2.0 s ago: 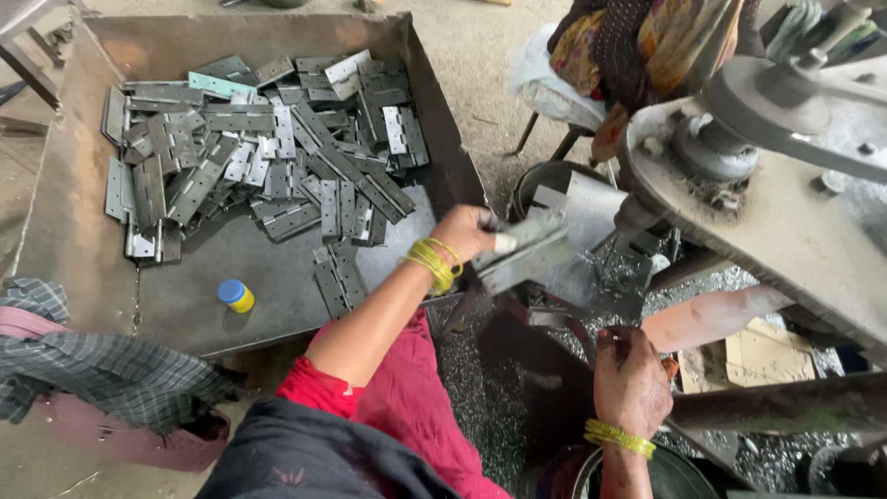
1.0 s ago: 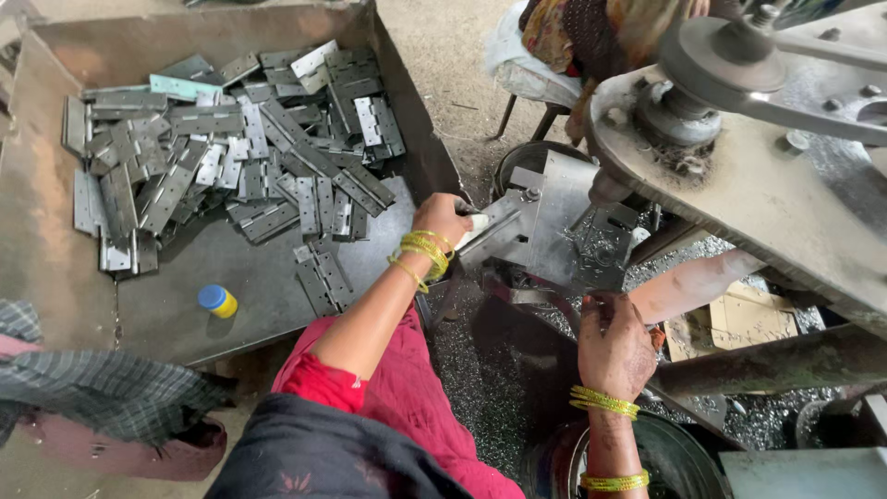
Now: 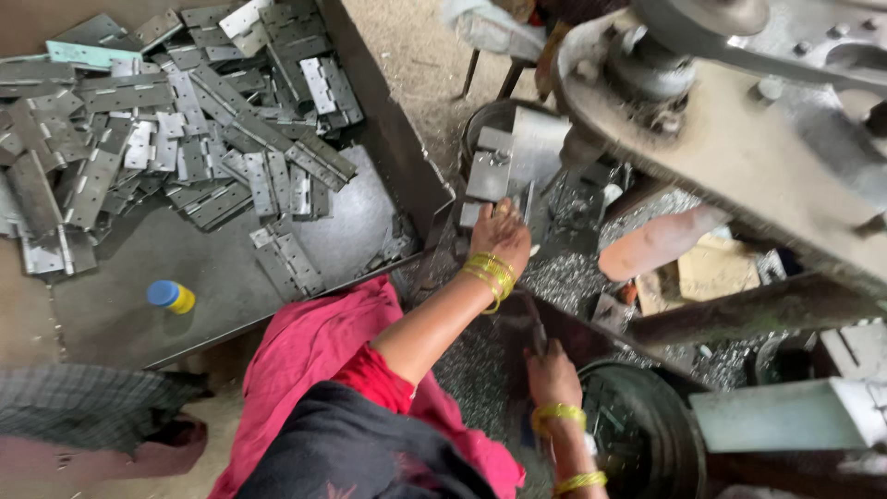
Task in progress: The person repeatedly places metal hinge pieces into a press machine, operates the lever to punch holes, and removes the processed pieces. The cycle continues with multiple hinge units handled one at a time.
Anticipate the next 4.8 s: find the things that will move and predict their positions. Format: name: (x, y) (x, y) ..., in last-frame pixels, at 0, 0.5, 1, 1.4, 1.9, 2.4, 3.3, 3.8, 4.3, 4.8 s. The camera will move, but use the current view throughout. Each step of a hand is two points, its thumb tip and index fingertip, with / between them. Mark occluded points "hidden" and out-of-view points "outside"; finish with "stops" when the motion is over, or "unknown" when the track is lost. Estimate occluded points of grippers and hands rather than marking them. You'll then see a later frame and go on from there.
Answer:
bent metal press lever: (538, 330) (540, 332) (542, 324) (540, 331) (542, 324) (541, 318) (546, 307) (539, 331) stops
steel hinge: (518, 205) (522, 209) (525, 199) (527, 187) (537, 171) (536, 160) hidden hidden hidden hidden
steel hinge: hidden hidden hidden hidden hidden hidden (526, 221) (529, 208) (525, 202) (526, 188)
left hand: (520, 229)/(518, 224) (524, 239)/(520, 224) (517, 235)/(513, 235) (521, 213)/(518, 210) (495, 166)/(515, 163) (537, 186)/(519, 173) (518, 258)/(514, 245) (521, 231)/(517, 218) (506, 234)/(502, 218) (499, 185)/(505, 194)
right hand: (527, 349)/(544, 354) (530, 342)/(547, 349) (535, 339)/(548, 340) (526, 344)/(544, 348) (536, 336)/(552, 337) (537, 333)/(573, 320) (568, 298)/(602, 286) (529, 345)/(554, 343) (524, 347)/(538, 356) (528, 346)/(548, 351)

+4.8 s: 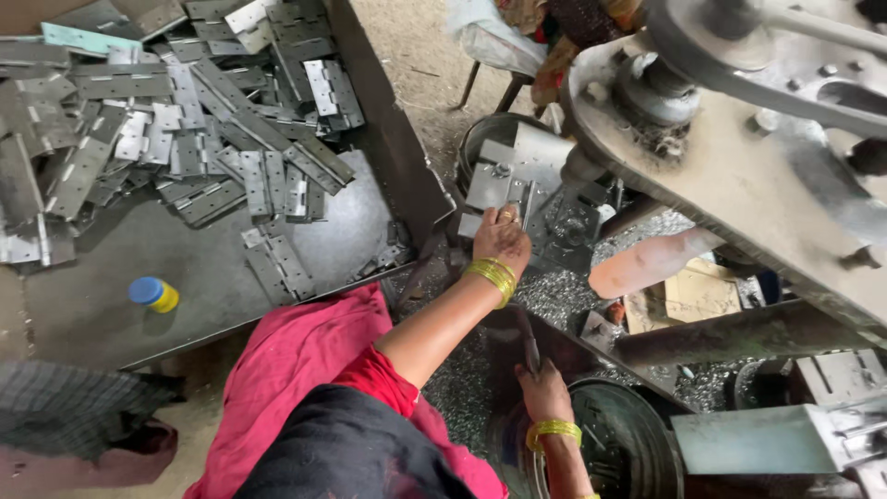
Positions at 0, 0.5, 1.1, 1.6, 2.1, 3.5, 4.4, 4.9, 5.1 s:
bent metal press lever: (529, 344) (536, 339) (544, 333) (554, 312) (539, 308) (524, 352) (524, 353) (527, 351) (533, 340)
steel hinge: (524, 202) (537, 185) (521, 179) (534, 170) (534, 170) (534, 170) (534, 170) hidden hidden
steel hinge: hidden hidden hidden (285, 257) (321, 248) (526, 220) (532, 189) (542, 175) (541, 176)
left hand: (496, 198)/(502, 207) (505, 176)/(505, 177) (504, 216)/(505, 209) (296, 254)/(280, 228) (331, 245)/(335, 235) (512, 264)/(507, 258) (527, 225)/(519, 221) (523, 204)/(520, 203) (519, 204)/(517, 201)
right hand: (518, 360)/(536, 366) (527, 353)/(546, 359) (543, 345)/(554, 339) (577, 308)/(595, 302) (560, 312)/(584, 301) (520, 367)/(540, 364) (519, 365)/(539, 365) (516, 366)/(539, 368) (524, 360)/(543, 361)

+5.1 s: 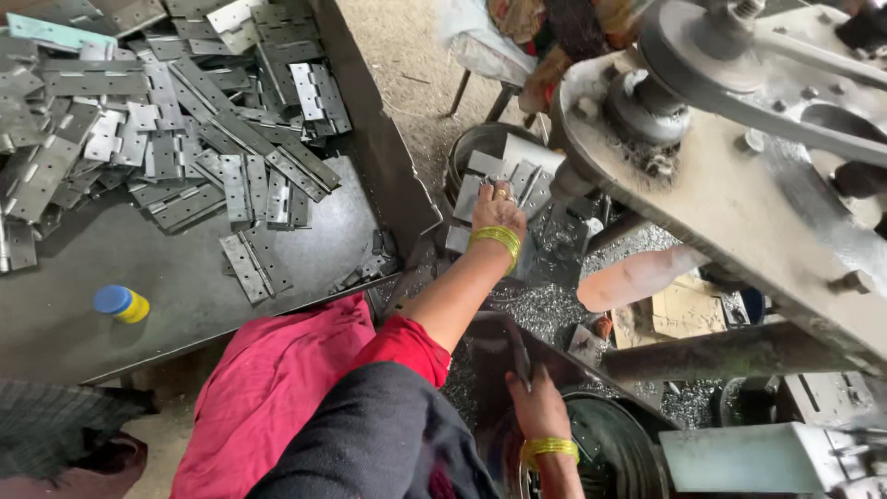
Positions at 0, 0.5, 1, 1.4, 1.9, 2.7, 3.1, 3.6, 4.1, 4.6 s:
bent metal press lever: (520, 353) (522, 341) (533, 344) (533, 344) (533, 344) (518, 352) (516, 335) (515, 347) (506, 367) (512, 356)
steel hinge: hidden hidden (544, 244) (542, 258) (524, 249) (512, 235) (511, 233) (512, 214) (509, 214) (513, 197)
left hand: (507, 215)/(505, 212) (510, 241)/(506, 217) (534, 258)/(538, 252) (526, 284)/(538, 255) (524, 275)/(526, 264) (499, 279)/(495, 269) (503, 279)/(496, 276) (512, 260)/(501, 261) (498, 260)/(490, 267) (513, 235)/(511, 244)
right hand: (510, 373)/(528, 375) (528, 348)/(565, 342) (553, 320)/(581, 313) (560, 321)/(579, 317) (557, 322)/(576, 315) (515, 364)/(537, 360) (509, 361)/(523, 358) (507, 371)/(522, 371) (499, 375)/(511, 385) (500, 377)/(517, 379)

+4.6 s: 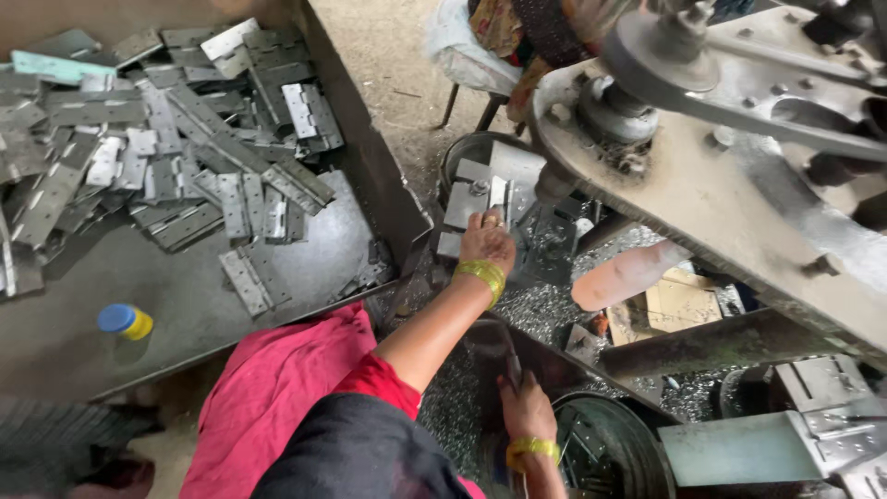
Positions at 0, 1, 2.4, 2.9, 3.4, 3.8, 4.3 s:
bent metal press lever: (511, 358) (514, 362) (540, 307) (540, 307) (540, 307) (518, 306) (515, 308)
steel hinge: hidden hidden hidden hidden (298, 228) (318, 234) (439, 221)
steel hinge: (299, 183) (299, 183) (299, 183) (345, 228) (347, 239) stops
left hand: (506, 239)/(506, 248) (507, 219)/(502, 222) (282, 246)/(272, 233) (353, 216)/(350, 202) (298, 248)/(290, 236) (308, 240)/(293, 230) (415, 200)/(412, 188)

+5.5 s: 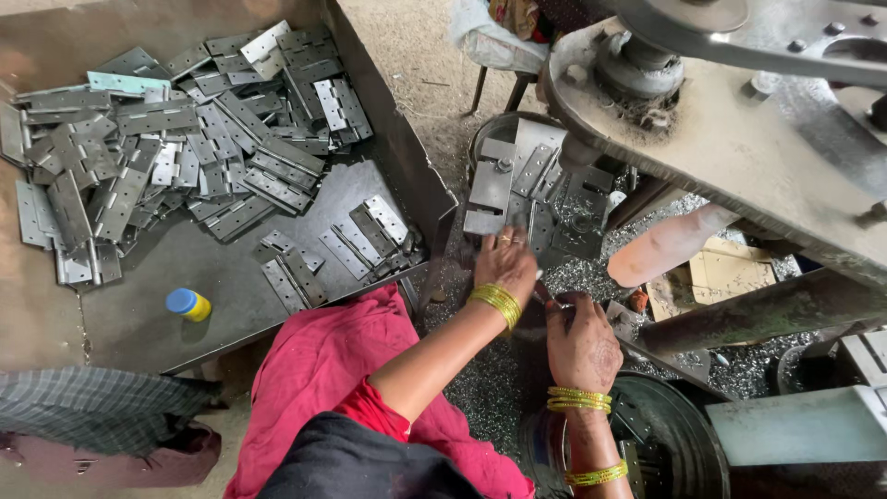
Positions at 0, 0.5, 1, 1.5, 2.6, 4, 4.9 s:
bent metal press lever: (545, 297) (544, 338) (542, 342) (540, 343) (548, 327) (539, 345) (538, 344)
steel hinge: (528, 226) (528, 218) (530, 213) (531, 198) (543, 173) hidden hidden
steel hinge: hidden hidden hidden hidden hidden (531, 213) (543, 183)
left hand: (523, 262)/(527, 230) (521, 259)/(518, 241) (522, 259)/(518, 245) (527, 233)/(524, 227) (526, 203)/(521, 189) (522, 241)/(522, 226) (533, 211)/(529, 207)
right hand: (552, 302)/(569, 299) (536, 359)/(553, 362) (530, 363)/(546, 369) (533, 360)/(550, 359) (547, 336)/(590, 324) (530, 369)/(547, 369) (531, 360)/(551, 360)

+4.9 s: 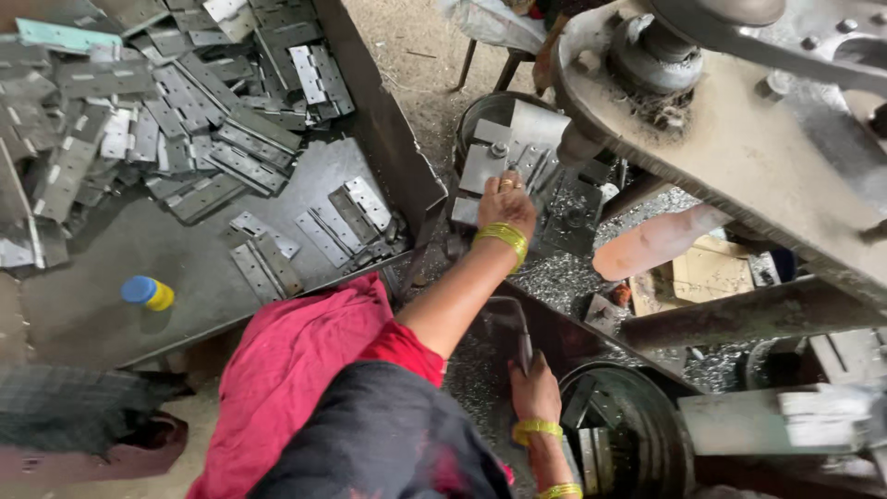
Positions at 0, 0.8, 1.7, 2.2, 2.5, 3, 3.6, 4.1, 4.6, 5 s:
bent metal press lever: (524, 340) (534, 321) (513, 298) (513, 298) (513, 298) (513, 298) (513, 298) (530, 291) (541, 298) (538, 315)
steel hinge: (535, 172) (540, 155) (533, 162) stops
steel hinge: (328, 234) hidden (332, 236) (317, 230) (311, 243) (333, 250) (320, 261) (500, 209) (520, 208) (520, 203)
left hand: (522, 200)/(517, 195) (523, 184)/(520, 181) (344, 244)/(328, 214) (324, 218)/(310, 209) (338, 242)/(327, 234) (344, 258)/(345, 230) (336, 268)/(338, 246) (501, 226)/(502, 209) (514, 244)/(507, 227) (514, 244)/(508, 228)
right hand: (514, 352)/(534, 352) (525, 341)/(548, 338) (599, 291)/(631, 284) unknown

